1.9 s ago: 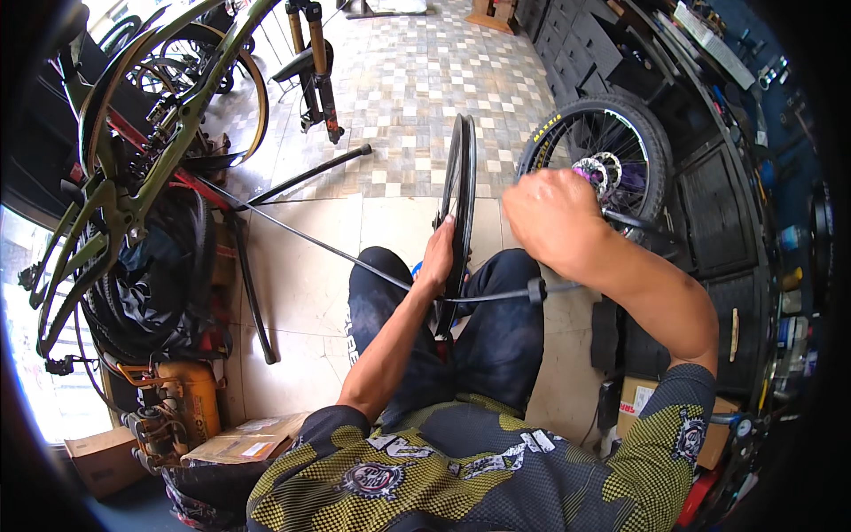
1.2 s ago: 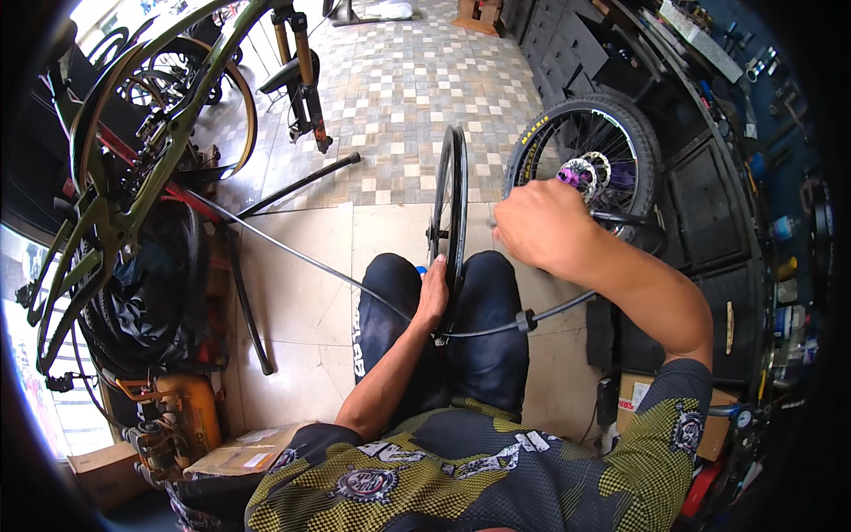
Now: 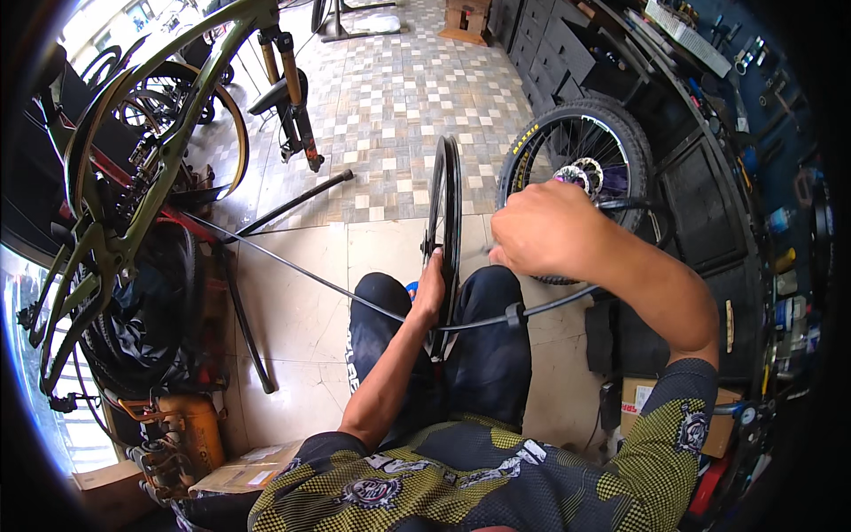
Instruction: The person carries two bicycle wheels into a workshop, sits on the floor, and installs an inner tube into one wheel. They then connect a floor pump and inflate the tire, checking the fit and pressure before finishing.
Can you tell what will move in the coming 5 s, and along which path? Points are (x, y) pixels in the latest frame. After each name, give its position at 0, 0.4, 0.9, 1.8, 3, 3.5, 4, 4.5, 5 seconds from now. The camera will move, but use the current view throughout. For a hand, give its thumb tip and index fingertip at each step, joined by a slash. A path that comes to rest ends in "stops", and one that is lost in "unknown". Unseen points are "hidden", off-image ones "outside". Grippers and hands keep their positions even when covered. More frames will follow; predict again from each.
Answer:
black bicycle wheel without tire: (443, 243) (439, 245) (436, 246) (423, 241) (434, 248) (435, 246) (431, 243) (435, 242) (424, 244)
air blow gun with hose: (505, 246) (503, 245) (492, 257) (469, 200) (512, 294) (506, 220) (492, 205) (491, 209) (459, 266)
left hand: (429, 252)/(448, 271) (429, 272)/(448, 288) (423, 275)/(450, 299) (421, 315)/(444, 311) (422, 195)/(447, 215) (427, 253)/(449, 270) (427, 282)/(444, 291) (437, 312)/(453, 302) (388, 177)/(427, 190)
right hand: (502, 250)/(524, 240) (507, 249)/(524, 243) (504, 255)/(510, 249) (474, 170)/(451, 194) (516, 300)/(535, 292) (509, 235)/(523, 234) (497, 214)/(513, 215) (474, 194)/(475, 201) (427, 269)/(440, 262)

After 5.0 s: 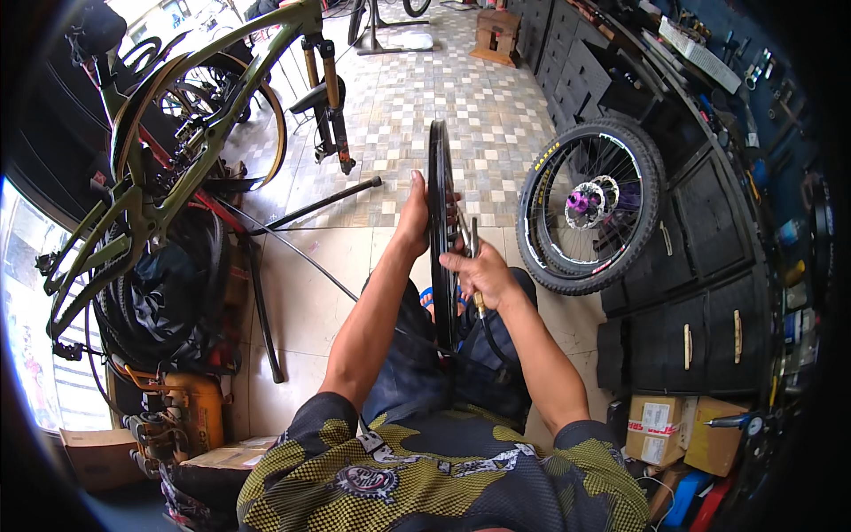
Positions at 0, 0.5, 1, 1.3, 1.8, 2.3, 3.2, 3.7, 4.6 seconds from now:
black bicycle wheel without tire: (441, 235) (446, 243) (455, 242) (449, 246) (450, 246) (389, 230) (415, 239) (431, 244) (436, 245)
air blow gun with hose: (472, 255) (516, 285) (499, 265) (504, 281) (497, 211) hidden hidden (408, 202) (477, 183)
left hand: (412, 173)/(447, 188) (438, 198)/(461, 213) (448, 217)/(470, 231) (444, 213)/(466, 227) (441, 200)/(462, 221) (442, 197)/(456, 211) (435, 258)/(433, 272) (461, 237)/(455, 238) (469, 269)/(458, 261)
right hand: (442, 255)/(456, 251) (516, 313)/(532, 294) (523, 280)/(524, 275) (531, 296)/(532, 292) (511, 224)/(516, 225) (478, 189)/(483, 186) (179, 252)/(184, 220) (398, 237)/(412, 219) (472, 194)/(491, 189)

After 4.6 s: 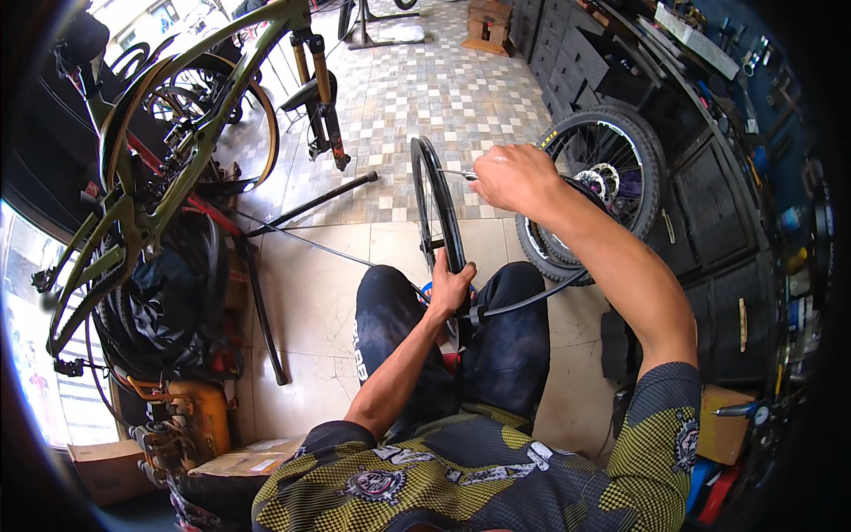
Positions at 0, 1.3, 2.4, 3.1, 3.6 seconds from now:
black bicycle wheel without tire: (437, 241) (440, 227) (430, 198) (445, 219) (439, 225)
air blow gun with hose: (479, 176) (476, 277) (462, 167) (482, 201) (477, 241)
left hand: (473, 264)/(461, 256) (414, 159)/(439, 171) (439, 212)/(448, 210) (422, 225)/(432, 223) (400, 147)/(423, 155)
right hand: (474, 187)/(493, 181) (470, 280)/(485, 282) (458, 172)/(476, 194) (460, 208)/(473, 210) (456, 256)/(473, 259)

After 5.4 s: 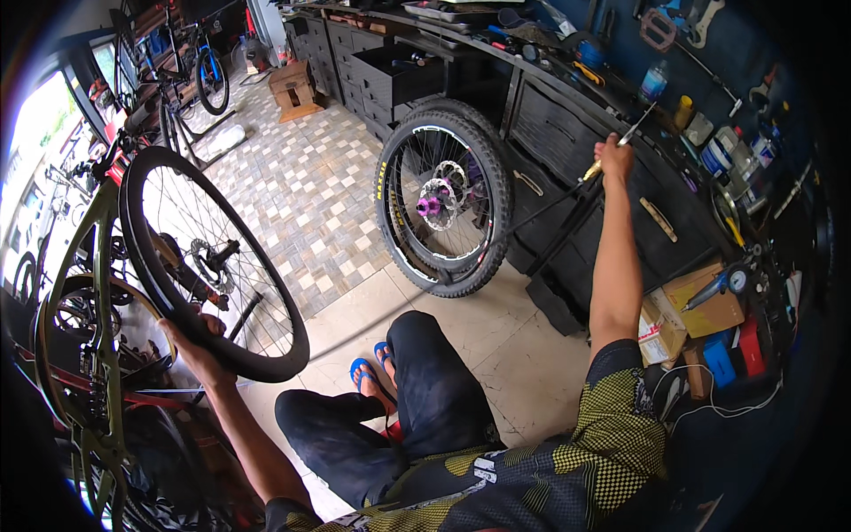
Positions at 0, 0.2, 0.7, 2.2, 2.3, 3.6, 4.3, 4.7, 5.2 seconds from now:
black bicycle wheel without tire: (217, 263) (216, 282) (155, 308) (305, 298) (305, 295) (330, 334) stops
air blow gun with hose: (616, 146) (644, 146) (384, 254) (234, 378) stops
left hand: (162, 316)/(198, 303) (171, 342)/(205, 329) (131, 356)/(173, 332) (242, 210)/(271, 212) (246, 217)/(272, 217) (302, 297)/(294, 286) (305, 293)/(299, 284) (300, 290)/(295, 282) (304, 285)/(298, 277)
right hand: (615, 128)/(602, 143) (640, 119)/(636, 120) (408, 218)/(401, 226) (326, 360)/(334, 337) (320, 349)/(330, 328) (400, 401)/(391, 385) (390, 398)/(388, 382) (382, 385)/(379, 374) (370, 373)/(361, 366)

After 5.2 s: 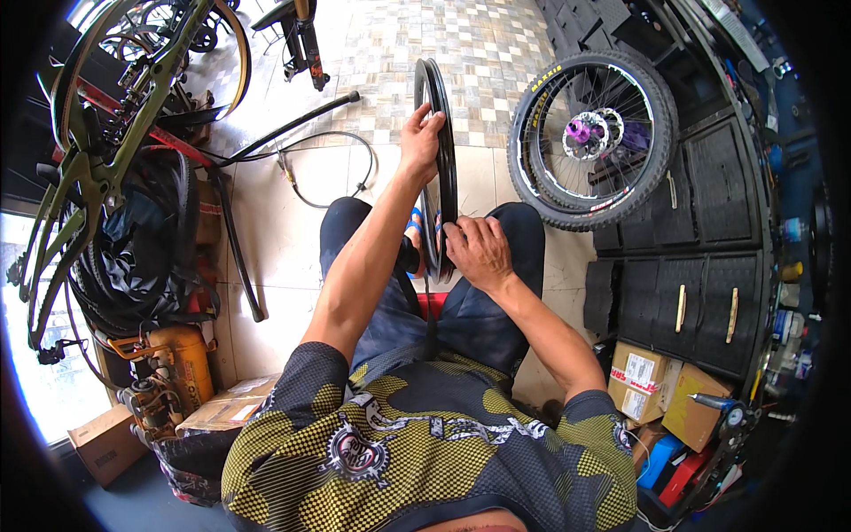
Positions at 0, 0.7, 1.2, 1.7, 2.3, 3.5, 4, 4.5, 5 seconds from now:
black bicycle wheel without tire: (433, 170) (446, 159) (445, 159) (442, 159) (437, 168) (452, 135) (445, 137) (443, 154) (455, 161)
gray rim tape strip: hidden hidden hidden hidden (465, 118) (470, 5) (481, 5) (531, 46) (630, 61)
left hand: (439, 114)/(431, 103) (458, 89)/(445, 85) (455, 87)/(442, 84) (452, 85)/(444, 83) (440, 110)/(434, 105) (458, 226)/(439, 204) (446, 220)/(428, 199) (455, 172)/(437, 138) (458, 221)/(447, 190)
right hand: (453, 238)/(451, 225) (465, 209)/(470, 209) (471, 162)/(476, 162) (462, 206)/(463, 177) (486, 92)/(490, 91) unknown

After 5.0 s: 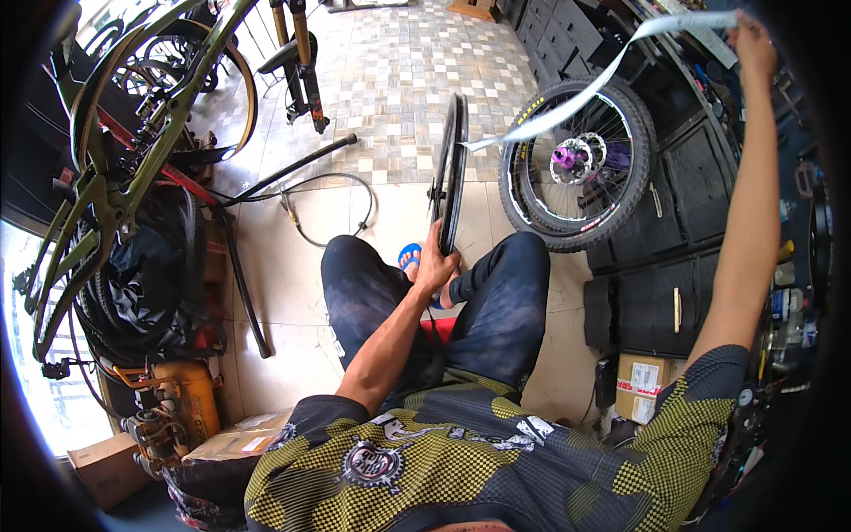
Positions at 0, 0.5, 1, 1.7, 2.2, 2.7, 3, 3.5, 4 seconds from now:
black bicycle wheel without tire: (448, 194) (441, 190) (443, 190) (432, 196) (444, 202) (441, 198) (444, 199) (441, 188) (428, 187)
gray rim tape strip: (598, 82) (490, 146) (479, 217) (463, 234) (483, 74) (513, 82) (510, 164) (476, 209) (464, 270)
left hand: (455, 250)/(442, 222) (451, 248)/(435, 215) (457, 256)/(439, 227) (460, 238)/(424, 193) (463, 260)/(445, 226) (457, 261)/(449, 238) (460, 265)/(449, 238) (465, 284)/(429, 249) (444, 229)/(413, 189)
right hand: (732, 10)/(735, 12) (555, 70)/(552, 74) (447, 165)/(467, 160) (442, 193)/(445, 204) (485, 8)/(484, 18) (533, 10)/(531, 20) (462, 106)/(483, 82) (446, 166)/(457, 173) (435, 224)/(445, 229)

